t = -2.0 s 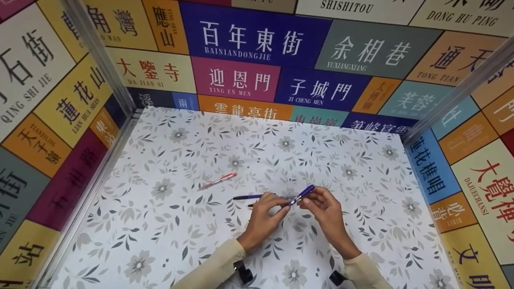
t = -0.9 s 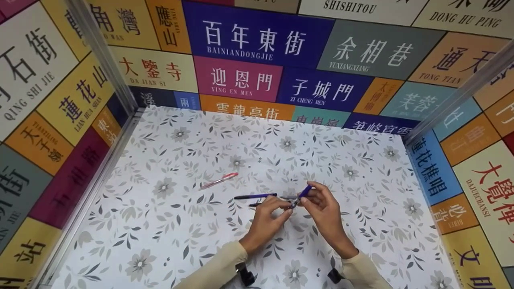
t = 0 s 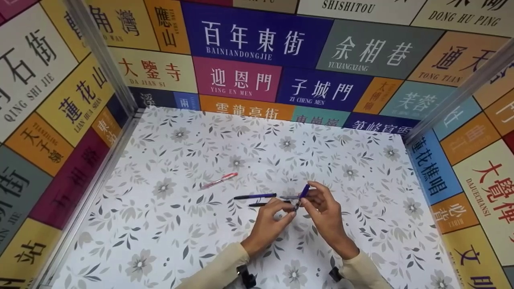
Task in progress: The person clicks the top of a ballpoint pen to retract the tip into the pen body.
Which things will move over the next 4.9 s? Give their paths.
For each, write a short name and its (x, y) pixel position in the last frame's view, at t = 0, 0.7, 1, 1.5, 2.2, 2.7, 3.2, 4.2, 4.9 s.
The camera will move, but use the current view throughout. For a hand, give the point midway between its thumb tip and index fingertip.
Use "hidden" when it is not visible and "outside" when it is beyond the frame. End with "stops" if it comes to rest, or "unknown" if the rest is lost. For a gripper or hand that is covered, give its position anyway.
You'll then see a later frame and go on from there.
blue click pen with clear middle: (298, 204) (299, 206) (299, 207) (300, 207) (300, 207) (301, 208) (300, 207) (288, 199) (269, 192)
left hand: (301, 207) (303, 209) (303, 211) (305, 212) (305, 212) (305, 213) (304, 211) (291, 204) (273, 196)
right hand: (309, 188) (308, 191) (308, 192) (308, 193) (309, 193) (309, 195) (310, 191) (318, 190) (327, 192)

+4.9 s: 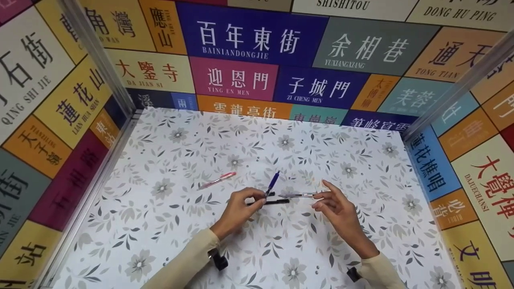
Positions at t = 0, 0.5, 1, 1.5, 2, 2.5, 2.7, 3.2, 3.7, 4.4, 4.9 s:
blue click pen with clear middle: (267, 191) (260, 189) (253, 185) (244, 176) (238, 172) (233, 166) (231, 166) (229, 165) (231, 169) stops
left hand: (271, 195) (264, 190) (256, 185) (247, 178) (241, 172) (238, 168) (236, 166) (232, 165) (232, 167) (230, 166) (238, 166)
right hand: (325, 190) (328, 191) (330, 192) (334, 195) (335, 199) (336, 204) stops

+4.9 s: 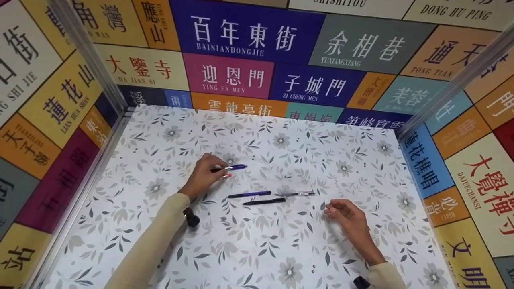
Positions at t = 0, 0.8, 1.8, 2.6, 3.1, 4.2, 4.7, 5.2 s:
slim blue pen with black ends: (250, 194) (250, 194) (250, 194) (250, 194) (250, 194) (250, 194) (251, 192) (261, 192)
left hand: (233, 166) (252, 183) (259, 194) (259, 193) (256, 192) (253, 192) (255, 191) (263, 192)
right hand: (335, 202) (329, 203) (327, 201) (326, 202) (325, 201) (324, 202) (324, 201) (320, 200)

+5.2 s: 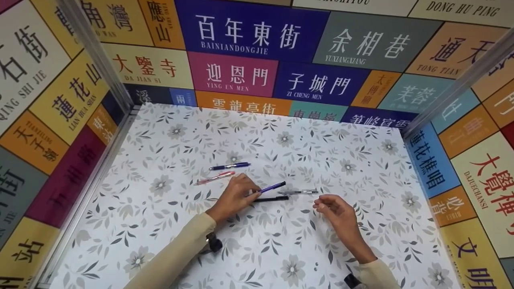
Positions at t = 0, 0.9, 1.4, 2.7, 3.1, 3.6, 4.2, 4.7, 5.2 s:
slim blue pen with black ends: (264, 189) (268, 189) (273, 191) (286, 192) (288, 191) (291, 192) (291, 191) (291, 192) (294, 195)
left hand: (266, 190) (271, 189) (276, 191) (289, 192) (291, 191) (294, 192) (294, 192) (294, 192) (298, 194)
right hand: (324, 198) (321, 196) (318, 192) (310, 186) (307, 183) (303, 182) (302, 181) (301, 180) (306, 177)

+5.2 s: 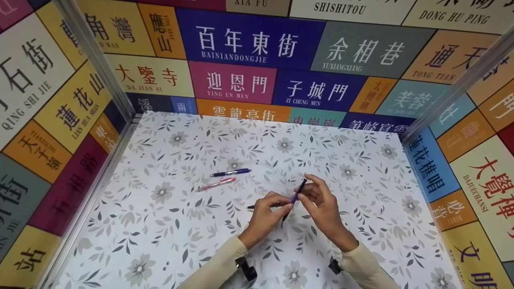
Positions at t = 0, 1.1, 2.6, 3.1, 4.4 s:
slim blue pen with black ends: (294, 200) (296, 201) (294, 203) (295, 202) (268, 195)
left hand: (299, 200) (301, 201) (300, 202) (300, 203) (272, 193)
right hand: (306, 182) (304, 187) (303, 191) (304, 189) (320, 192)

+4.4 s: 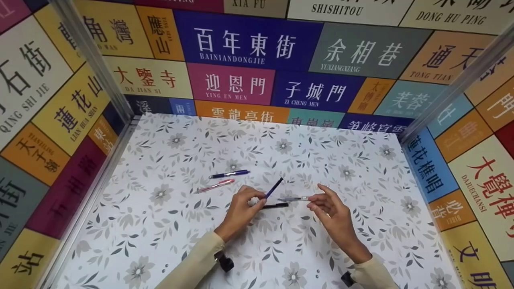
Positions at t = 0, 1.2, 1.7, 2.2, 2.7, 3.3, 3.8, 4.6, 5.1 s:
slim blue pen with black ends: (267, 196) (247, 191) (246, 191) (245, 192) (244, 192) (244, 192) (244, 193) (248, 197) (248, 197)
left hand: (271, 194) (253, 191) (250, 191) (249, 190) (248, 190) (248, 190) (248, 190) (265, 197) (274, 203)
right hand: (319, 193) (326, 195) (329, 196) (331, 197) (335, 197) stops

